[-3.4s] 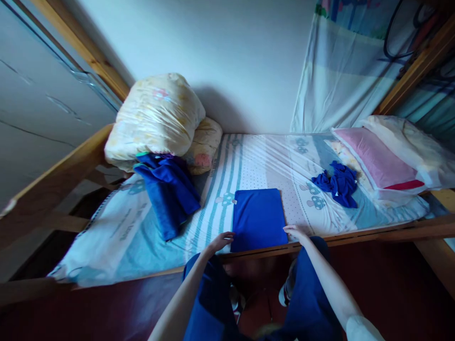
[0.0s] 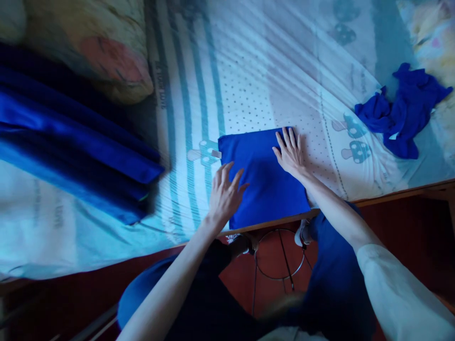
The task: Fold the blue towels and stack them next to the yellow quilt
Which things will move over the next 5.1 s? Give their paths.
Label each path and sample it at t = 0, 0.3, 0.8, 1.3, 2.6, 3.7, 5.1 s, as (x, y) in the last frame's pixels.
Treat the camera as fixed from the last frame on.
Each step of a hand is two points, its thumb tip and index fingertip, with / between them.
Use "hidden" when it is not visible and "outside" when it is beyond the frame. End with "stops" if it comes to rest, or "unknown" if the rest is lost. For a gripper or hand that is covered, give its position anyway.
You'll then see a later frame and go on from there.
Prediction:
blue towel: (262, 177) (262, 177) (262, 175) (262, 176) (267, 181) (269, 191) (266, 182)
left hand: (246, 187)/(244, 172) (265, 181)/(257, 161) (245, 155)/(227, 139) (264, 200)/(257, 183) (231, 217)/(235, 213) (237, 223)/(238, 217) (234, 205)/(234, 207)
right hand: (271, 150)/(274, 129) (259, 168)/(256, 147) (274, 148)/(282, 128) (267, 194)/(265, 178) (305, 207)/(306, 204) (309, 212)/(307, 211) (304, 192)/(304, 193)

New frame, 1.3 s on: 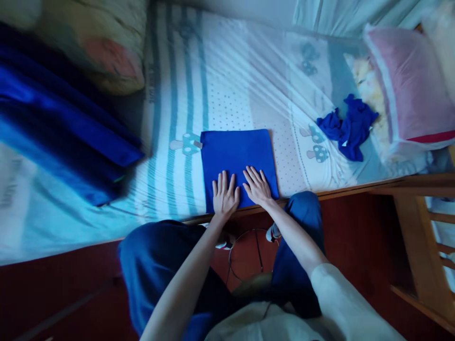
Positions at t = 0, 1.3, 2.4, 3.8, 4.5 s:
blue towel: (238, 168) (242, 172) (243, 180) (242, 175) (242, 174)
left hand: (239, 189)/(233, 175) (205, 205)/(210, 203) (211, 210)/(213, 205) (209, 195)/(209, 198) (210, 191)/(208, 193)
right hand: (242, 184)/(241, 170) (275, 197)/(277, 195) (278, 200)/(276, 199) (276, 186)/(276, 187) (274, 184)/(274, 185)

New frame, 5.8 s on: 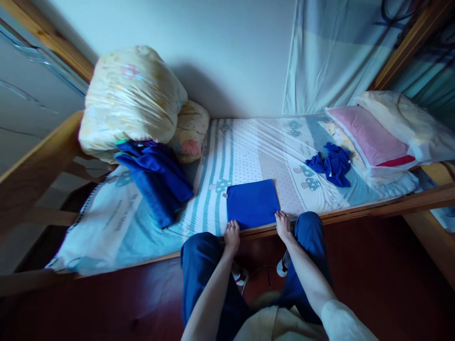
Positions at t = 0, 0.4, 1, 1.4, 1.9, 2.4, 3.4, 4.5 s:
left hand: (234, 228)/(236, 220) (231, 232)/(236, 224) (228, 235)/(233, 226) (228, 223)/(229, 222) (227, 222)/(228, 223) (228, 221)/(228, 222) (229, 221)/(226, 217) (232, 234)/(237, 223)
right hand: (278, 218)/(272, 213) (282, 223)/(273, 217) (283, 223)/(278, 218) (279, 212)/(280, 212) (278, 210)/(278, 212) (277, 209)/(278, 212) (278, 209)/(277, 203) (281, 219)/(274, 215)

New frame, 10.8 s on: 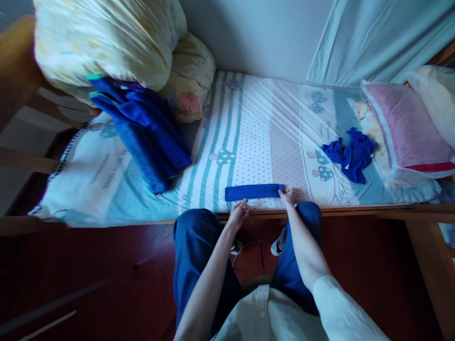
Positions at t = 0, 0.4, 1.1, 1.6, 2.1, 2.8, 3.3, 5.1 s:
blue towel: (255, 192) (255, 189) (238, 171) (175, 142) (150, 144) (143, 145) (142, 138) hidden
left hand: (247, 198)/(244, 205) (232, 183)/(228, 194) (228, 173)/(229, 167) (182, 163)/(174, 146) (172, 161)/(169, 157) unknown
right hand: (279, 190)/(284, 190) (282, 188)/(284, 183) (235, 176)/(235, 164) (142, 132)/(163, 126) (114, 141)/(131, 131) (126, 147)/(139, 136) (134, 155)/(160, 131) (362, 160)/(363, 156)

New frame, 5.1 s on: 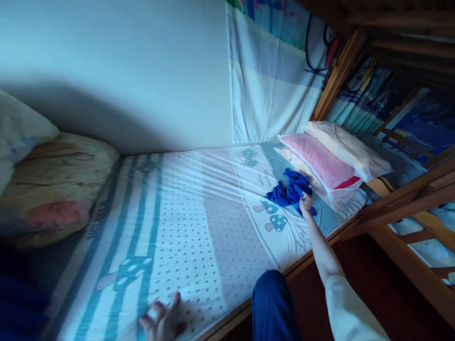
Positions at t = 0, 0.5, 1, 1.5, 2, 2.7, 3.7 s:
blue towel: (299, 191) (314, 256) outside outside hidden outside hidden
right hand: (302, 195)/(301, 191) (355, 340)/outside unknown

